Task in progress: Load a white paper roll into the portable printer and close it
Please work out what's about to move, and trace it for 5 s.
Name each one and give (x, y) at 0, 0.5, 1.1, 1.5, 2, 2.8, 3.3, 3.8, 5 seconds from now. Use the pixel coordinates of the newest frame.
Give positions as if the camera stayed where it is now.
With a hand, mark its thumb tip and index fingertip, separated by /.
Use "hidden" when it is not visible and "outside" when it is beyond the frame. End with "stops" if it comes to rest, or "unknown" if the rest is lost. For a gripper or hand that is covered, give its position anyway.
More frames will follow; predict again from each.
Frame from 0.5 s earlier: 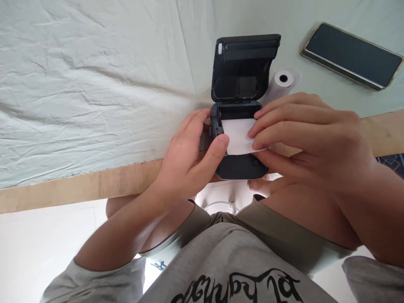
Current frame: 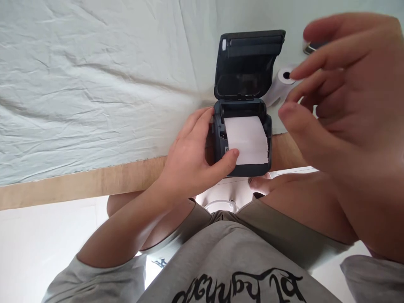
white paper roll with wide black core: (244, 132) (246, 142) (247, 148) (247, 149) (243, 147) stops
left hand: (234, 151)/(226, 110) (231, 154)/(215, 98) (231, 151)/(234, 120) (233, 149)/(232, 121) (235, 154)/(229, 124) (204, 135)/(186, 163) (196, 140)/(192, 149) (209, 143)/(216, 137) (238, 176)/(228, 117)
right hand: (273, 112)/(268, 85) (294, 87)/(278, 102) (249, 119)/(301, 133) (250, 125)/(304, 131) (249, 124)/(293, 133) (273, 103)/(302, 134) (267, 111)/(300, 137) (266, 119)/(286, 133) (260, 110)/(250, 120)

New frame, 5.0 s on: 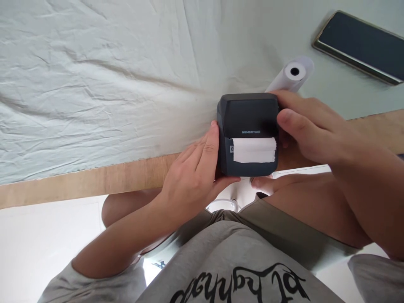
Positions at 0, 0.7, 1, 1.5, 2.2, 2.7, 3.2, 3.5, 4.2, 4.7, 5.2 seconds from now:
white paper roll with wide black core: (254, 150) (254, 150) (254, 150) (246, 126) (354, 50) (334, 56) (340, 57) stops
white paper roll with narrow core: (287, 80) (287, 80) (287, 80) (287, 80) (287, 80) (287, 80) (288, 81) (284, 92) (259, 103) (248, 119) (250, 134)
left hand: (243, 175)/(234, 115) (241, 178)/(214, 120) (238, 170)/(214, 122) (241, 174)/(219, 126) (239, 172)/(218, 122) (236, 170)/(221, 120) (240, 171)/(221, 121) (242, 172)/(222, 118) (240, 174)/(221, 119) (228, 157)/(210, 112) (245, 149)/(226, 99)
right hand: (269, 108)/(255, 118) (251, 138)/(254, 98) (281, 83)/(289, 78) (244, 124)/(245, 119) (306, 73)/(322, 64) (298, 80)/(322, 25) (268, 92)/(269, 76) (274, 109)/(270, 76) (261, 106)/(250, 105) (253, 118)/(254, 130) (281, 112)/(284, 104)

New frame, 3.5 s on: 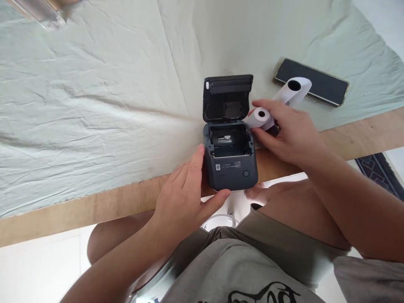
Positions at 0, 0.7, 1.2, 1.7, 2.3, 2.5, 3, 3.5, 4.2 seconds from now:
white paper roll with narrow core: (258, 118) (235, 131) (228, 143) (233, 154) (237, 165) stops
left hand: (230, 188)/(209, 142) (229, 190)/(208, 143) (217, 175)/(199, 136) (231, 167)/(211, 125) (231, 164)/(210, 122) (219, 141)/(216, 129) (223, 153)/(217, 130) (233, 192)/(213, 142) (235, 193)/(214, 142)
right hand: (253, 130)/(246, 105) (238, 132)/(230, 131) (234, 142)/(235, 151) (254, 136)/(255, 131) (238, 143)/(235, 124) (234, 149)/(229, 127) (244, 140)/(226, 126) (250, 148)/(236, 114) (248, 150)/(235, 113)

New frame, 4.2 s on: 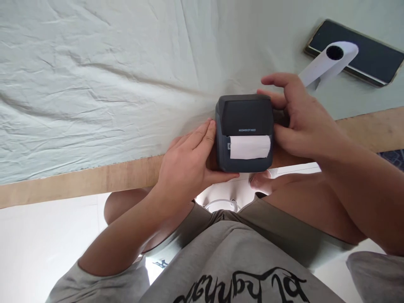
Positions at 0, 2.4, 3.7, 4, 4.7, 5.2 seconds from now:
white paper roll with wide black core: (323, 66) (323, 66) hidden hidden (247, 103) (245, 111)
white paper roll with narrow core: (250, 146) (311, 80) (287, 86) stops
left hand: (242, 176)/(225, 121) (209, 145)/(182, 177) (211, 149)/(182, 175) (211, 151)/(183, 175) (209, 142)/(197, 156) (222, 135)/(212, 106)
right hand: (261, 132)/(252, 86) (269, 95)/(287, 88) unknown

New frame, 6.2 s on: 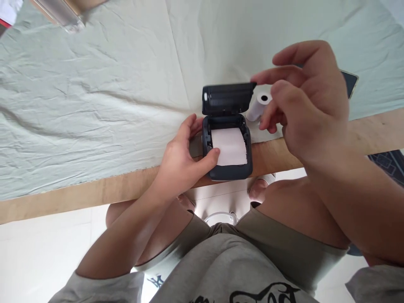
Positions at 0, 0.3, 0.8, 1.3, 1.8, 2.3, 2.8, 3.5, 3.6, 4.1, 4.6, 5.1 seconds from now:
white paper roll with wide black core: (228, 142) (229, 155) (230, 157) (230, 157) (230, 157) (230, 157) (230, 157) (230, 157) (225, 137) (228, 132) (327, 72) (295, 93)
left hand: (215, 151)/(200, 114) (215, 143)/(201, 115) (214, 135)/(202, 120) (172, 123)/(166, 159) (202, 161)/(206, 137) (231, 183)/(205, 127) (233, 180)/(206, 133) (223, 177)/(208, 137) (222, 178)/(208, 137) (202, 186)/(206, 134) (203, 175)/(210, 133) (210, 173)/(212, 132)
right hand: (259, 92)/(265, 79) (233, 118)/(268, 155) (224, 133)/(260, 155) (230, 128)/(259, 156) (229, 131)/(259, 157) (234, 127)/(260, 156) (231, 133)/(256, 155) (236, 111)/(250, 115) (230, 124)/(236, 126) (230, 136)/(222, 121) (288, 78)/(308, 79) (279, 107)/(294, 80)

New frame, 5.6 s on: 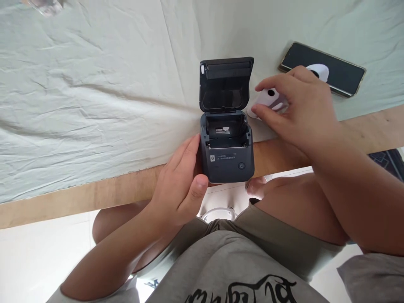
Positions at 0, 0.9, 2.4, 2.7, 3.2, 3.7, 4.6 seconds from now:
white paper roll with narrow core: (267, 100) (244, 116) (228, 145) (231, 156) (231, 157) (235, 157) (235, 157)
left hand: (209, 177)/(211, 131) (216, 180)/(206, 134) (219, 160)/(204, 115) (218, 158)/(205, 114) (226, 164)/(225, 131) (231, 170)/(216, 122) (233, 188)/(208, 133)
right hand: (250, 111)/(248, 92) (245, 123)/(236, 113) (249, 126)/(265, 107) (270, 103)/(280, 95) (232, 137)/(226, 114) (238, 131)/(224, 110) unknown

